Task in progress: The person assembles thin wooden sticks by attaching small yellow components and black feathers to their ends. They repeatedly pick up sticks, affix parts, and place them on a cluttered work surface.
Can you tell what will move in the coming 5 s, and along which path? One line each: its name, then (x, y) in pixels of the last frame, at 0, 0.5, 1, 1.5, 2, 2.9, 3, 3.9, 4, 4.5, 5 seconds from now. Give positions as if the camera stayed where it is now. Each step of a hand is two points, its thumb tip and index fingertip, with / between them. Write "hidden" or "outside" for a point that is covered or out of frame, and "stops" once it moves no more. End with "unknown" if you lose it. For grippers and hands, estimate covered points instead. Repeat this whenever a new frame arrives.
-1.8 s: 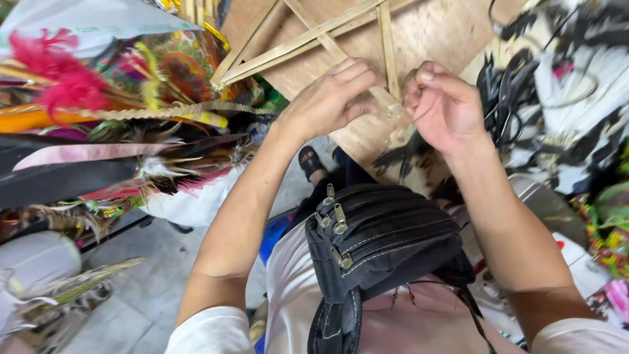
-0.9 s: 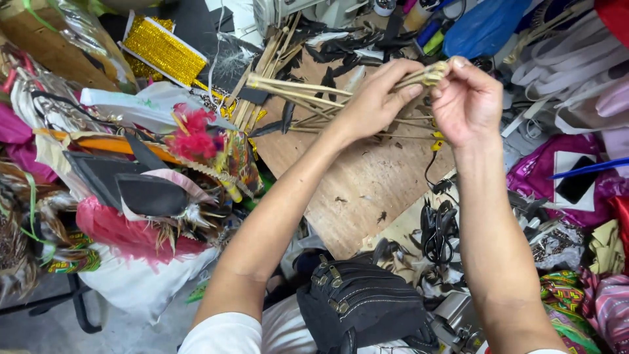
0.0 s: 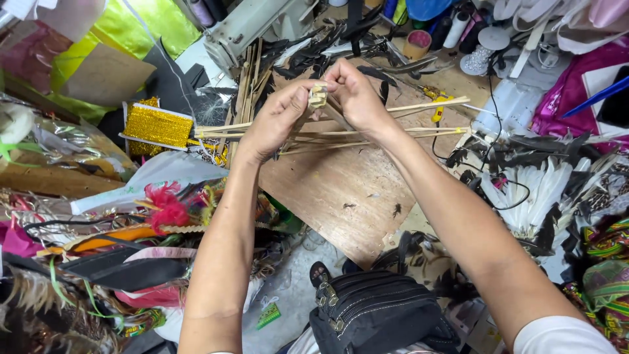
bamboo stick frame: (329, 128) (325, 126) (322, 129) (350, 143) (362, 132) (323, 129) (321, 128) (313, 133) (316, 134) (314, 135) (320, 145)
left hand: (309, 94)/(330, 87) (317, 84)/(320, 86) (314, 101)/(314, 106) (352, 108)/(361, 100) (374, 107)/(378, 107) (330, 89)/(334, 87) (332, 90)/(341, 85) (340, 79)/(330, 41) (342, 75)/(337, 41) (353, 93)/(340, 75) (369, 82)/(369, 71)
right hand: (328, 83)/(329, 88) (325, 78)/(327, 82) (345, 88)/(342, 92) (378, 77)/(379, 79) (384, 80)/(381, 81) (331, 98)/(331, 83) (326, 100)/(330, 81) (342, 93)/(344, 104) (348, 106)/(349, 118) (378, 174)/(382, 182) (370, 198)/(378, 203)

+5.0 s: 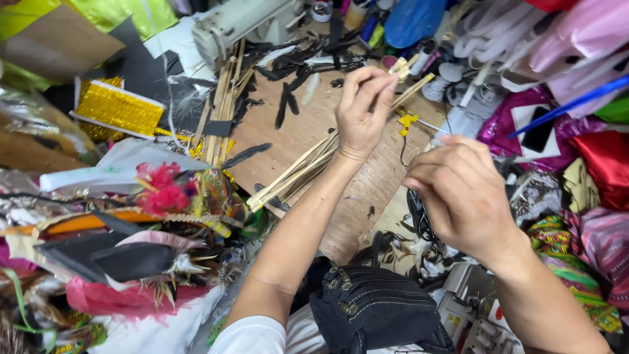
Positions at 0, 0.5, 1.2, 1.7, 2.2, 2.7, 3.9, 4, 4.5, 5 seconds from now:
bamboo stick frame: (339, 138) (357, 114) (319, 121) (324, 102) (333, 101) (324, 124) (325, 135) (323, 133) (329, 135) (330, 135)
left hand: (392, 86)/(394, 76) (352, 65)/(356, 60) (319, 68)/(320, 84) (338, 40)/(344, 37) (346, 48)/(349, 49) (376, 101)/(383, 89) (380, 154)/(390, 129) (379, 154)/(391, 128) (375, 144)/(388, 125) (375, 146)/(386, 125)
right hand: (408, 178)/(415, 182) (521, 95)/(534, 48) unknown

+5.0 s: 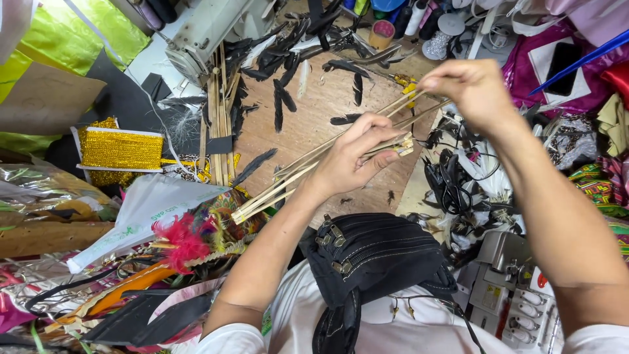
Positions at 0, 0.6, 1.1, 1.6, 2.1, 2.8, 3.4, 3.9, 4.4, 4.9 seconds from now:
bamboo stick frame: (344, 152) (347, 131) (339, 120) (337, 118) (339, 118) (330, 141) (343, 139) (346, 134) (345, 137) (336, 130)
thin binding thread: hidden hidden hidden hidden hidden hidden (396, 77) (393, 94) (390, 106) (388, 97)
left hand: (396, 156)/(403, 130) (369, 98)/(377, 97) (343, 100)/(346, 107) (331, 73)/(338, 73) (359, 80)/(369, 59) (369, 119)/(381, 98) (371, 108)/(389, 105) (371, 110)/(383, 115) (366, 107)/(380, 112) (348, 91)/(364, 100)
right hand: (423, 82)/(418, 81) (373, 103)/(351, 97) (365, 126)/(359, 110) (346, 114)/(342, 123) (380, 159)/(374, 162) (382, 118)/(366, 125) outside (466, 61)/(450, 62) (435, 46)/(436, 58) (483, 48)/(470, 62)

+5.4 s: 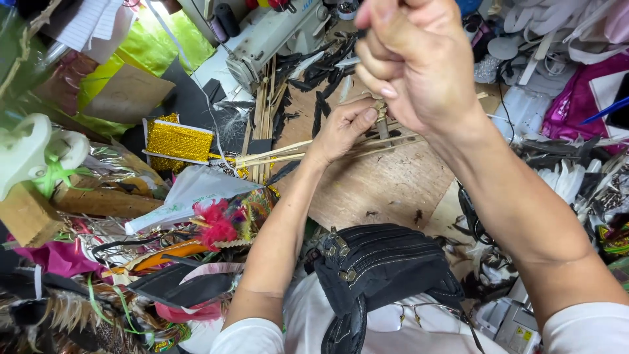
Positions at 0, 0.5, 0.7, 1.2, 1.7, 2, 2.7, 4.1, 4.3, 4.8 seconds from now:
bamboo stick frame: (362, 140) (359, 133) (360, 133) (357, 132) (363, 138) (358, 128) (356, 126) (381, 135) (382, 138) (384, 147)
thin binding thread: (412, 103) (409, 92) (398, 84) (416, 76) hidden hidden hidden hidden hidden hidden
left hand: (374, 112)/(369, 124) (373, 106)/(388, 120) (372, 105)/(387, 120) (369, 108)/(386, 114) (368, 106)/(379, 105) (357, 94)/(364, 101) (364, 106)/(371, 110) (410, 110)/(431, 73) (422, 114)/(436, 83) (421, 113)/(447, 97)
right hand: (378, 10)/(365, 28) (483, 20)/(474, 36) (452, 12)/(448, 16) (459, 46)/(465, 49) (356, 79)/(356, 83) (386, 67)/(386, 56) (360, 127)/(355, 127) (425, 148)/(416, 146) (424, 138)/(417, 136) (395, 21)/(397, 32)

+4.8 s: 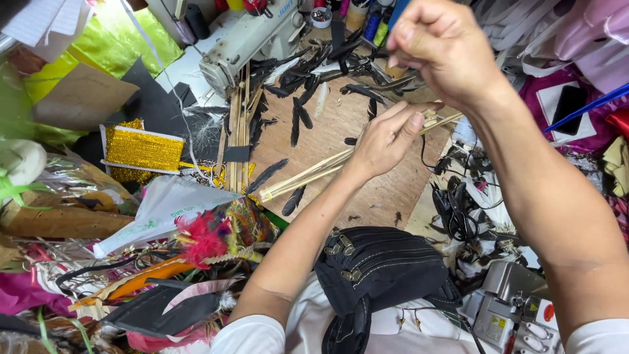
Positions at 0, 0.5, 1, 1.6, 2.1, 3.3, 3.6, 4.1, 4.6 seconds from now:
bamboo stick frame: (378, 152) (375, 142) (375, 138) (368, 147) (380, 141) (379, 131) (378, 136) (377, 133) (370, 136)
left hand: (416, 119)/(436, 104) (412, 116)/(427, 94) (411, 111)/(417, 75) (415, 120)/(419, 100) (414, 122)/(416, 100) (398, 91)/(386, 98) (403, 92)/(390, 103) (394, 79)/(390, 92) (390, 88)/(389, 83)
right hand: (395, 30)/(396, 41) (466, 42)/(465, 48) (385, 165)/(370, 174) (412, 47)/(410, 59) (448, 91)/(440, 96) (378, 124)/(381, 100) (380, 108)/(371, 100) (379, 123)/(378, 112) (365, 111)/(366, 86)

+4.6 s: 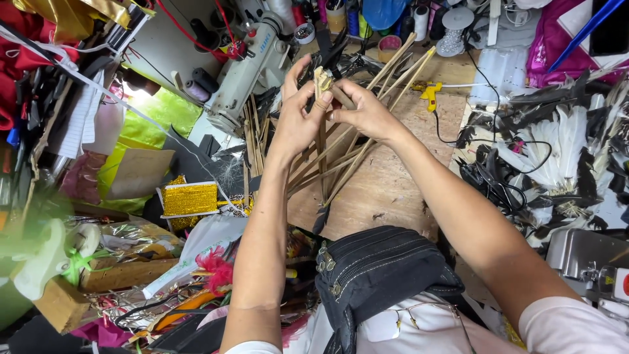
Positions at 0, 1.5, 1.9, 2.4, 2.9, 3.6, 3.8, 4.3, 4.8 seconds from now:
bamboo stick frame: (336, 138) (328, 132) (337, 139) (332, 152) (337, 151) (334, 135) (336, 140) (332, 135) (337, 122)
left hand: (329, 92)/(335, 84) (331, 87)/(334, 89) (350, 97)/(353, 74) (353, 114)/(362, 84) (357, 112)/(363, 83) (337, 107)/(337, 86) (340, 114)/(340, 100) (319, 92)/(330, 101) (322, 88)/(334, 91)
right hand: (327, 116)/(321, 92) (392, 43)/(379, 53) (369, 25)/(369, 37) (328, 38)/(314, 49) (380, 15)/(372, 25) (345, 152)/(344, 158) (340, 144)/(339, 146) (324, 127)/(320, 119) (309, 146)/(311, 144)

